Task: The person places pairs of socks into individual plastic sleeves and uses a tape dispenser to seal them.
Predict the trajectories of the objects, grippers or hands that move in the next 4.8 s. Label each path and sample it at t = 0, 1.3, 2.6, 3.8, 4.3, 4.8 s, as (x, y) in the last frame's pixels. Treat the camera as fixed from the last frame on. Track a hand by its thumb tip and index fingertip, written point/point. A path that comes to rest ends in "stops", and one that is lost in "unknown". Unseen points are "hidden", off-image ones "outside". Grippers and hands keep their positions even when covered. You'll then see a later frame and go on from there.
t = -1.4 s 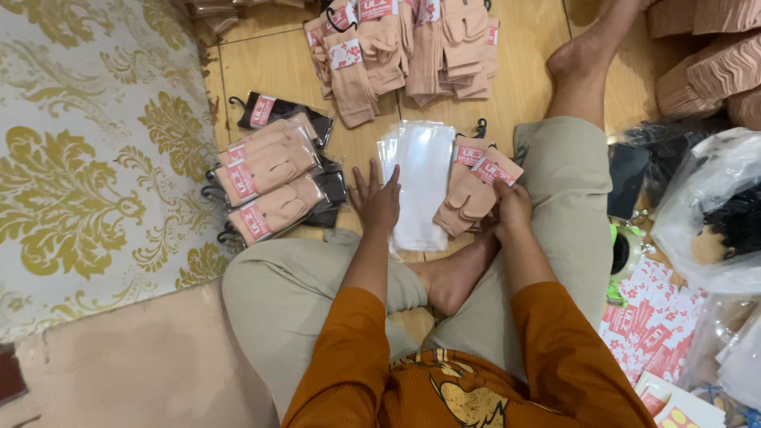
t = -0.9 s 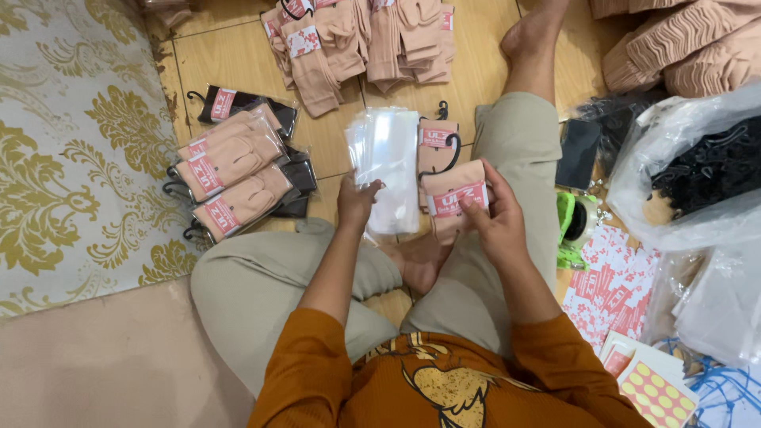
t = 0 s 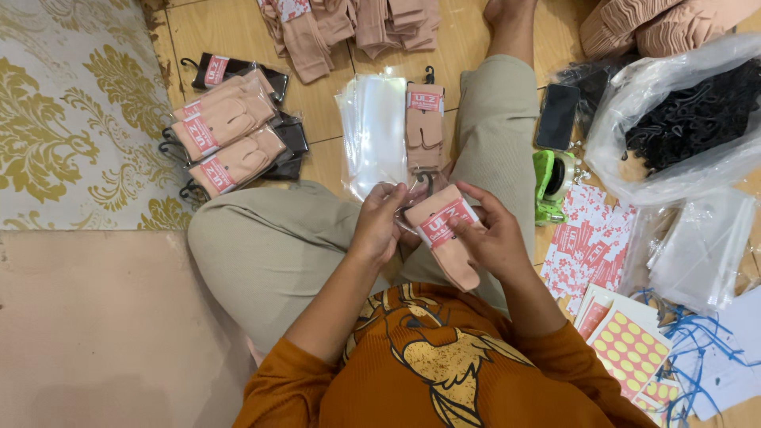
beige sock pair with pink label: (446, 234) (459, 222) (456, 200) (491, 255) (500, 235) (153, 137)
clear plastic sleeve: (402, 200) (428, 191) (458, 201) (488, 250) (497, 230) (153, 137)
left hand: (401, 183)/(395, 191) (446, 198)/(444, 200) (390, 148)/(391, 149) (474, 214)/(496, 200) (492, 228)/(507, 195) (335, 130)/(318, 103)
right hand: (447, 219)/(461, 182) (447, 218)/(448, 180) (534, 222)/(524, 226) (553, 207)/(554, 207) (516, 214)/(529, 178) (428, 107)/(446, 94)

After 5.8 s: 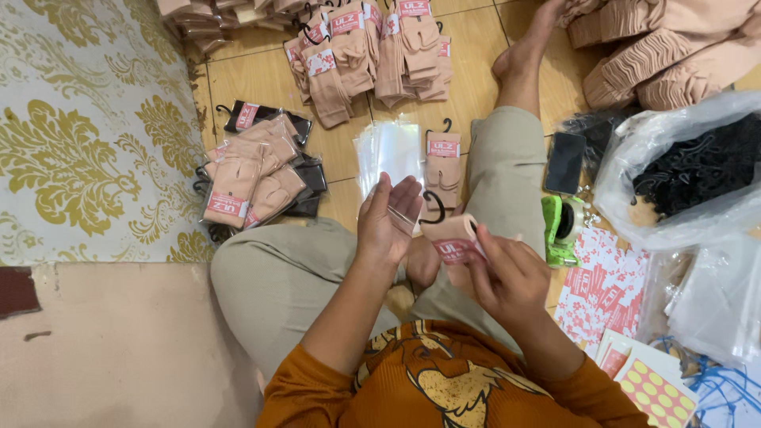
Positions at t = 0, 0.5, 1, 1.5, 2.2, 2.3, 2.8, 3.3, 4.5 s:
beige sock pair with pink label: (458, 247) (458, 265) (469, 247) (473, 253) (467, 262) (495, 268) (495, 296) (485, 244) (527, 255)
clear plastic sleeve: (398, 202) (419, 229) (427, 223) (435, 225) (467, 261) (495, 266) (495, 295) (488, 245) (523, 253)
left hand: (383, 174)/(392, 190) (428, 230)/(421, 237) (451, 236)/(436, 230) (453, 238)/(441, 225) (438, 221)/(461, 234) (453, 225)/(465, 236) (477, 240)/(476, 225) (427, 187)/(428, 189) (491, 250)/(503, 233)
right hand: (466, 250)/(477, 225) (488, 252)/(472, 225) (466, 238)/(465, 213) (459, 244)/(466, 212) (500, 303)/(492, 265) (552, 324)/(540, 295) (475, 249)/(489, 243) (544, 269)/(538, 274) (564, 250)/(567, 250)

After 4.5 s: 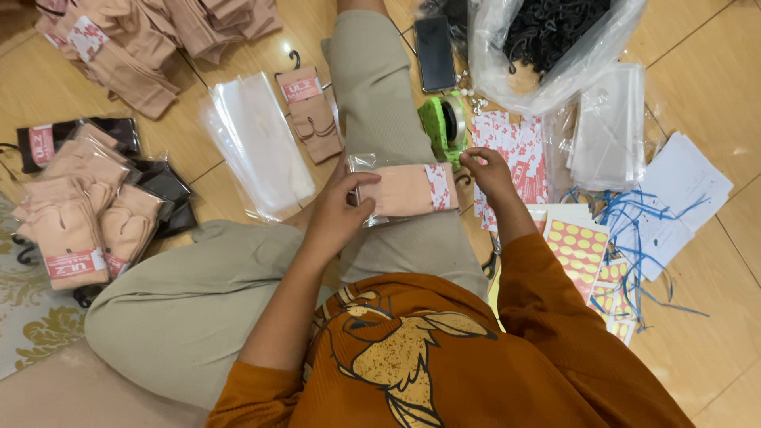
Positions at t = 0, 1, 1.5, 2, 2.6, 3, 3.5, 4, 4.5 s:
beige sock pair with pink label: (407, 190) outside (101, 214) stops
clear plastic sleeve: (402, 190) outside (101, 214) stops
beige sock pair with pink label: (310, 114) (310, 116) (307, 106) (308, 241) (352, 218) (373, 217) (346, 206) (409, 245) (390, 192)
clear plastic sleeve: hidden hidden (237, 156) (224, 203) (274, 205) (330, 206) (340, 206) (407, 246) (390, 194)
left hand: (371, 200)/(377, 175) (231, 156)/(215, 138) (226, 154)/(230, 160) (207, 177)/(232, 191) (289, 196)/(294, 196) (281, 199)/(337, 191) (298, 188)/(364, 179) (376, 191)/(365, 179) (320, 173)/(289, 136)
right hand: (460, 154)/(464, 153) (305, 97)/(329, 78) (315, 99)/(322, 80) (330, 235)/(322, 212) (370, 199)/(351, 170) (351, 145)/(371, 174) (385, 232)/(363, 188) (380, 197)/(388, 192) (473, 174)/(466, 188)

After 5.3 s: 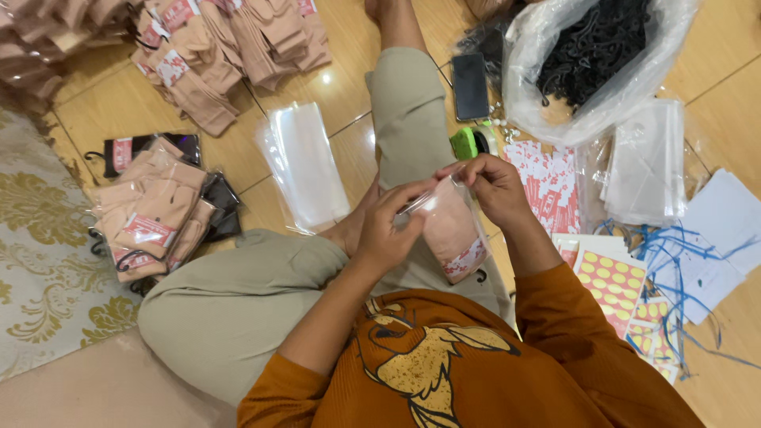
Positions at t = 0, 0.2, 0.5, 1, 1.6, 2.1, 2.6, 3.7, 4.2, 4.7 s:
beige sock pair with pink label: (452, 229) (445, 233) (450, 249) (334, 195) (106, 219) (118, 223) stops
clear plastic sleeve: (449, 226) (441, 230) (445, 246) (334, 195) (106, 219) (118, 223) stops
bunch of labelled beige socks: (276, 36) (276, 36) (276, 36) (276, 36) (276, 36) outside (317, 85) (324, 91) stops
beige sock pair with pink label: hidden hidden hidden hidden hidden outside (323, 58) (425, 220) (349, 267) (376, 244)
clear plastic sleeve: hidden hidden hidden hidden hidden hidden hidden (272, 189) (278, 222) (327, 222)
left hand: (425, 209)/(434, 185) (414, 216)/(417, 178) (414, 234)/(431, 208) (307, 218)/(268, 179) (164, 217)/(128, 204) (168, 200)/(147, 184) (247, 180)/(235, 161) (259, 183)/(271, 190) (243, 201)/(267, 212) (310, 213)/(317, 217)
right hand: (459, 174)/(465, 185) (503, 165)/(511, 156) (501, 194)/(500, 195) (410, 223)/(404, 194) (196, 188)/(232, 216) (258, 24)/outside (320, 100)/(351, 51) (410, 202)/(421, 187) (353, 257)/(332, 236) (374, 227)/(369, 208)

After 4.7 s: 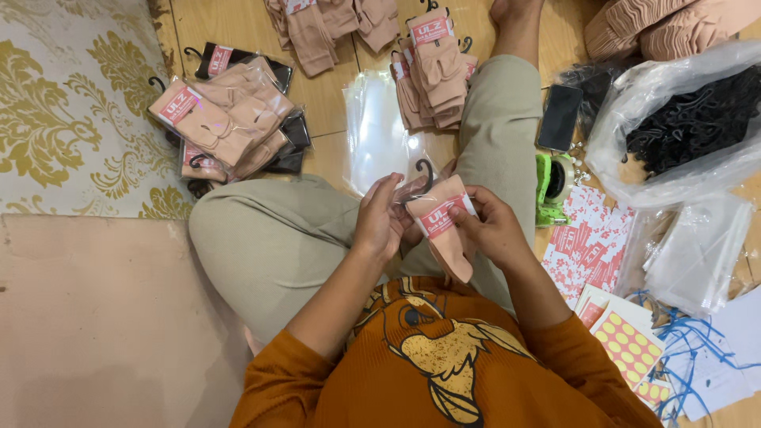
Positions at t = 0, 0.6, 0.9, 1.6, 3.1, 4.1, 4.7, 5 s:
beige sock pair with pink label: (445, 226) (445, 228) (445, 241) (454, 226) (493, 266) (528, 228) (506, 215) (516, 211)
clear plastic sleeve: (404, 190) (419, 184) (420, 185) (415, 170) (493, 266) (529, 222) (503, 212) (513, 209)
left hand: (393, 176)/(396, 183) (425, 193)/(421, 187) (447, 201)/(443, 194) (446, 196)/(437, 190) (482, 204)/(475, 194) (497, 190)/(517, 196) (462, 206)/(479, 186) (492, 221)/(506, 187)
right hand: (451, 210)/(450, 191) (469, 206)/(459, 199) (459, 212)/(445, 214) (485, 229)/(482, 189) (481, 212)/(490, 221) (546, 180)/(551, 190) (564, 222)/(557, 224) (530, 217)/(541, 172)

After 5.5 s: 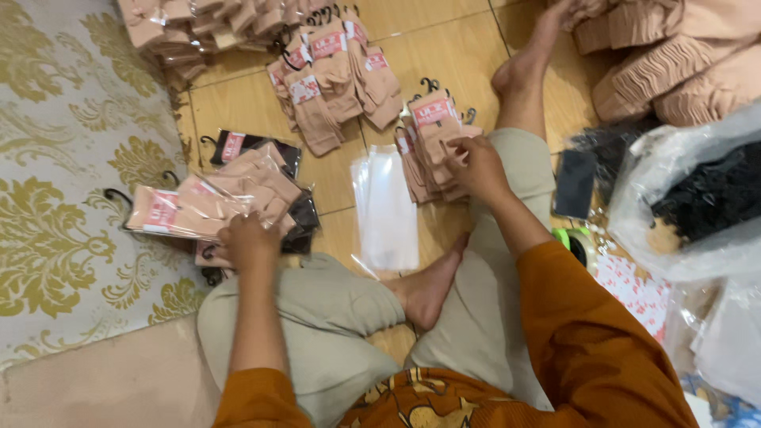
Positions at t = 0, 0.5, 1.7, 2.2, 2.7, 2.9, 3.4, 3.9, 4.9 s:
beige sock pair with pink label: (184, 216) (218, 219) stops
clear plastic sleeve: (184, 216) (218, 219) stops
beige sock pair with pink label: (441, 137) (472, 140) (461, 336) (463, 336) (457, 327) (465, 336) (466, 310) (455, 304) (483, 296)
clear plastic sleeve: hidden (372, 199) (392, 276) (416, 278) (420, 278) (425, 270) (437, 266) (452, 302) (485, 298)
left hand: (278, 229)/(258, 217) (361, 208)/(348, 186) (387, 259)/(389, 272) (405, 265)/(406, 271) (438, 290)/(435, 283) (460, 314)/(457, 303) (457, 295)/(451, 281) (417, 280)/(473, 312) (411, 241)/(413, 236)
right hand: (446, 160)/(450, 145) (476, 131)/(497, 107) (464, 324)/(475, 295) (470, 324)/(488, 281) (463, 318)/(472, 288) (468, 319)/(481, 275) (467, 280)/(460, 249) (469, 319)/(484, 269) (572, 334)/(560, 343)

